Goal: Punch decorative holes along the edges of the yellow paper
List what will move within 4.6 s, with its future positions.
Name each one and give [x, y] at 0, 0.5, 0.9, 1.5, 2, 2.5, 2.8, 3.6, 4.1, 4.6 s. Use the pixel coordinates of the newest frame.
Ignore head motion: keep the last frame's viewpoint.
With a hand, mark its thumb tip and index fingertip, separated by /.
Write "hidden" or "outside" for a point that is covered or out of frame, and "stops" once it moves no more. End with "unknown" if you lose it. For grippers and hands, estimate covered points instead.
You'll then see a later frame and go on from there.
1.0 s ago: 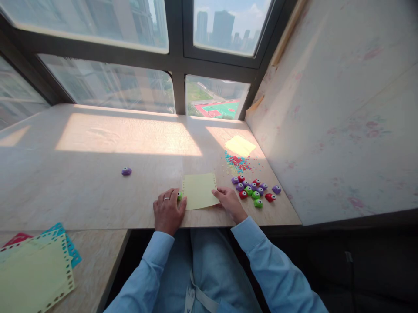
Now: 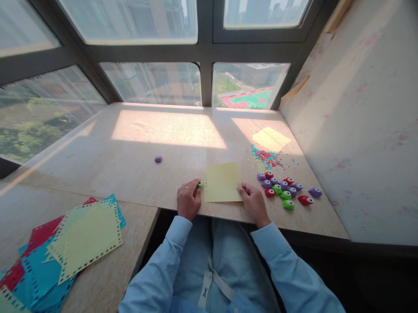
left hand: [199, 188]/[201, 181] [198, 188]/[201, 180] [202, 188]/[201, 181] [198, 183]/[201, 180] [204, 188]/[205, 186] [203, 192]/[203, 188] [203, 191]/[203, 186] [206, 179]/[197, 188] [203, 179]/[198, 187] [209, 179]/[198, 188]
right hand: [238, 187]/[234, 185] [238, 186]/[234, 184] [236, 185]/[232, 184] [238, 189]/[237, 183] [220, 190]/[218, 182] [221, 190]/[219, 180] [221, 189]/[219, 181] [228, 182]/[225, 179] [231, 181]/[227, 180] [231, 181]/[228, 180]

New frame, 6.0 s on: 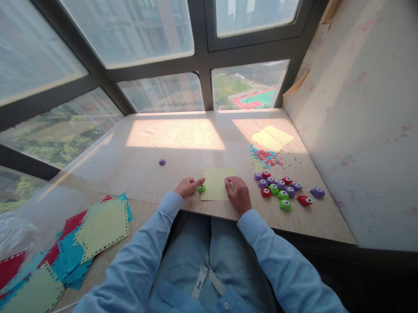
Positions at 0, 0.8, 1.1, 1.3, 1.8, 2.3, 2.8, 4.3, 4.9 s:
green paper punch: [202, 188] [202, 190] [202, 189] [202, 188] [200, 187] [191, 186] [205, 192] [241, 184] [242, 184]
left hand: [206, 179]/[194, 187] [206, 184]/[199, 190] [206, 184]/[199, 190] [207, 183]/[197, 189] [201, 180]/[196, 187] [200, 184]/[195, 187] [212, 190]/[210, 188] [233, 194]/[229, 185] [233, 194]/[228, 186]
right hand: [227, 181]/[224, 182] [228, 181]/[224, 183] [227, 181]/[224, 183] [227, 182]/[224, 183] [228, 182]/[225, 184] [231, 181]/[229, 182] [227, 196]/[224, 194] [246, 184]/[235, 182] [248, 184]/[237, 180]

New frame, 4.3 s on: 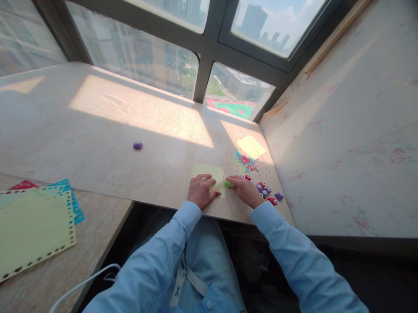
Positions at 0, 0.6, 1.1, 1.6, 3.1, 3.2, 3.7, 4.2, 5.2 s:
green paper punch: [228, 184] [228, 184] [227, 184] [225, 183] [225, 184] [225, 184] [225, 185] [225, 184] [237, 182]
right hand: [233, 185]/[223, 181] [234, 185]/[224, 180] [230, 186]/[223, 181] [226, 185]/[224, 181] [226, 181]/[231, 180] [226, 181]/[230, 181] [226, 183]/[228, 180] [227, 181]/[230, 182] [238, 180]/[233, 176]

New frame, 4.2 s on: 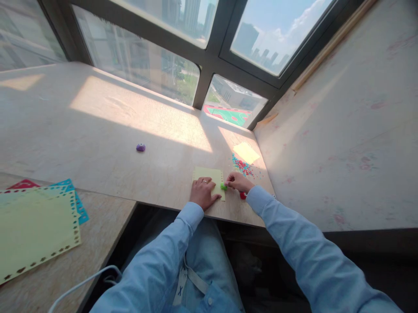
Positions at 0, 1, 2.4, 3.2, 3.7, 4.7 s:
green paper punch: [224, 187] [235, 185] stops
left hand: [220, 196]/[215, 187] [219, 195]/[215, 187] [181, 183]/[180, 181] [185, 180]/[185, 182] [183, 176]/[183, 179] [196, 175]/[193, 173]
right hand: [225, 184]/[228, 185] [235, 182]/[231, 179] [222, 196]/[217, 197] stops

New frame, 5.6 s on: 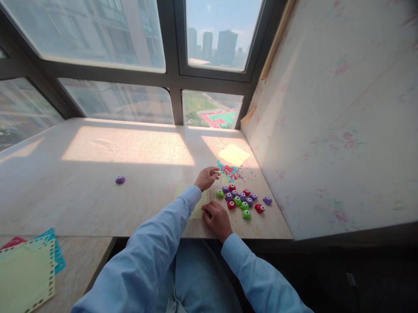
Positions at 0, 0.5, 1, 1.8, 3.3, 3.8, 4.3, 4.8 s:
purple paper punch: [120, 180] [120, 180] [120, 180] [145, 184] [174, 202] [174, 202] [173, 204] [174, 206]
left hand: [220, 176]/[221, 171] [215, 170]/[213, 170] [153, 175]/[155, 172] [146, 189]/[147, 184] [179, 211]/[174, 199] [178, 211]/[174, 199] [171, 207]/[174, 200] [168, 208]/[175, 200]
right hand: [205, 211]/[201, 211] [205, 211]/[201, 211] [206, 211]/[201, 212] [205, 211]/[202, 212] [205, 207]/[212, 198] [205, 200]/[205, 200] [203, 200]/[204, 202] [207, 200]/[207, 202]

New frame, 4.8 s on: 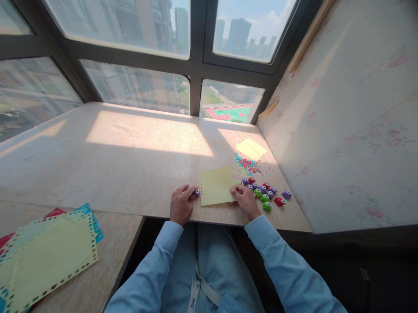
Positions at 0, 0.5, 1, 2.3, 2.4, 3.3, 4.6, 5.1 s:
left hand: [191, 194]/[196, 187] [196, 194]/[198, 188] [195, 196]/[198, 191] [196, 202]/[198, 196] [196, 202]/[198, 196] [195, 200]/[199, 195] [199, 199]/[199, 195] [199, 198]/[199, 193]
right hand: [230, 189]/[229, 191] [229, 190]/[226, 191] [227, 188]/[224, 190] [229, 191]/[229, 191] [229, 191]/[229, 191] [229, 191]/[228, 191] [214, 200]/[209, 192] [214, 200]/[209, 192]

